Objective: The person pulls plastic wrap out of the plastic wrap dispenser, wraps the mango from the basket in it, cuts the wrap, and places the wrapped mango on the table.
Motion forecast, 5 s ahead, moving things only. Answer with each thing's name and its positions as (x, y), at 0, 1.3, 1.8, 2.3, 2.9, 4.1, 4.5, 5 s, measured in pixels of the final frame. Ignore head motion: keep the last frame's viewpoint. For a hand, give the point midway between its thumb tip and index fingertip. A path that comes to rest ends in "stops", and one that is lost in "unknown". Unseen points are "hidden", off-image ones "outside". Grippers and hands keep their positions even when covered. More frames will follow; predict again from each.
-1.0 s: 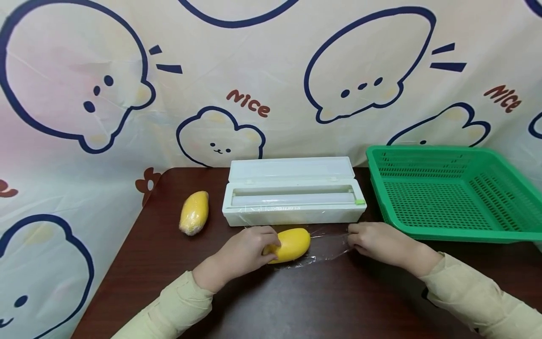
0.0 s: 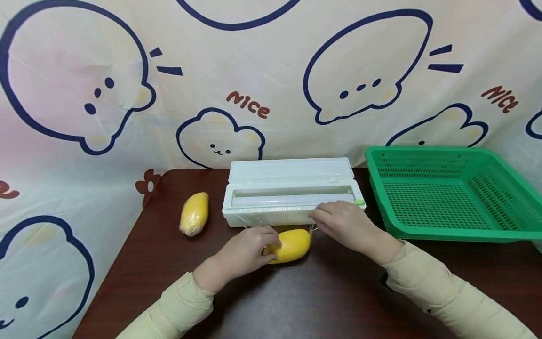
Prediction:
clear plastic wrap sheet: (298, 234) (289, 234) (289, 233) (289, 230) (289, 228) stops
left hand: (274, 253) (276, 251) (275, 250) (278, 254) (279, 245) (279, 240) stops
right hand: (307, 220) (290, 241) (291, 247) (290, 249) (288, 242) (297, 239) (282, 243) (282, 240)

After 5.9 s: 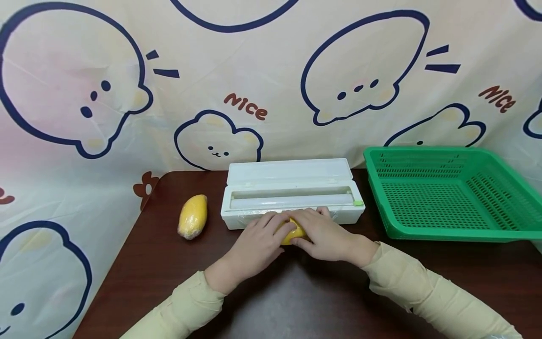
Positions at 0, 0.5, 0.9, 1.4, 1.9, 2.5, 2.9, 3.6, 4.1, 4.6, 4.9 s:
left hand: (283, 238) (283, 235) (281, 235) (279, 228) (279, 227) (276, 222) (275, 227) (276, 230) stops
right hand: (280, 229) (286, 227) (302, 227) (286, 228) (285, 220) (287, 221) (289, 227) (289, 231) stops

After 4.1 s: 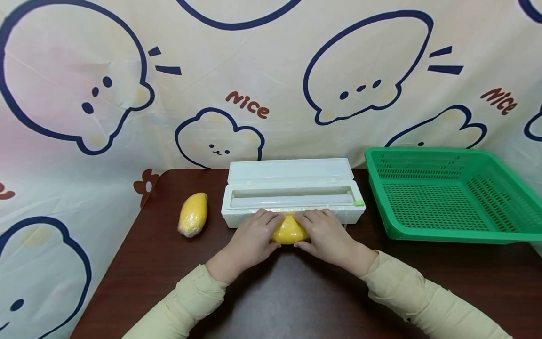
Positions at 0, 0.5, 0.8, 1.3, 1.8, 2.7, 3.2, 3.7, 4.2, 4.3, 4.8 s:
yellow mango: (289, 230) (290, 231) (290, 233) (290, 236) (290, 239) (286, 240) (286, 239) (288, 237) (288, 234) stops
left hand: (277, 230) (277, 231) (277, 232) (278, 236) (277, 238) (278, 239) (270, 239) (281, 241) (276, 236) stops
right hand: (289, 231) (288, 232) (289, 233) (289, 234) (294, 238) (286, 243) (286, 238) (287, 236) (287, 235) (287, 234) (290, 232)

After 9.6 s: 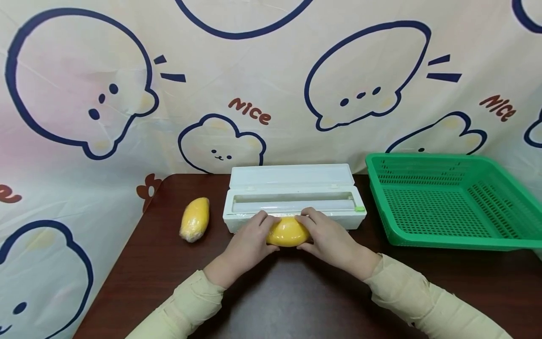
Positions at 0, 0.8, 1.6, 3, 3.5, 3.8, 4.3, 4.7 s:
yellow mango: (288, 232) (287, 233) (287, 236) (287, 242) stops
clear plastic wrap sheet: (288, 227) (288, 228) (288, 230) (288, 236) (288, 238) stops
left hand: (274, 236) (274, 238) (273, 240) (274, 245) (276, 243) (275, 245) (275, 246) (267, 245)
right hand: (291, 234) (291, 235) (292, 238) (292, 243) stops

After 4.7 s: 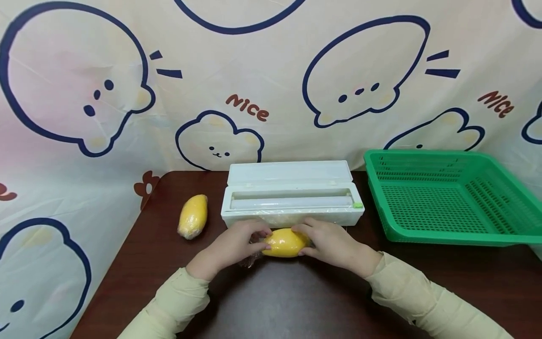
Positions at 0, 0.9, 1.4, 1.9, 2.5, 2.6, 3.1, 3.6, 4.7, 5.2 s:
yellow mango: (285, 243) (286, 242) (298, 241) stops
clear plastic wrap sheet: (287, 238) (291, 240) (314, 240) stops
green sliding cutter tab: (357, 204) (357, 204) (357, 204) (357, 207) (359, 207) (358, 207) (354, 206) (349, 206) (310, 207) (296, 208)
left hand: (266, 243) (265, 240) (308, 212) (351, 202) (347, 205) (346, 204) (343, 204) (341, 207) (301, 210) (287, 211)
right hand: (290, 241) (336, 200) (350, 197) stops

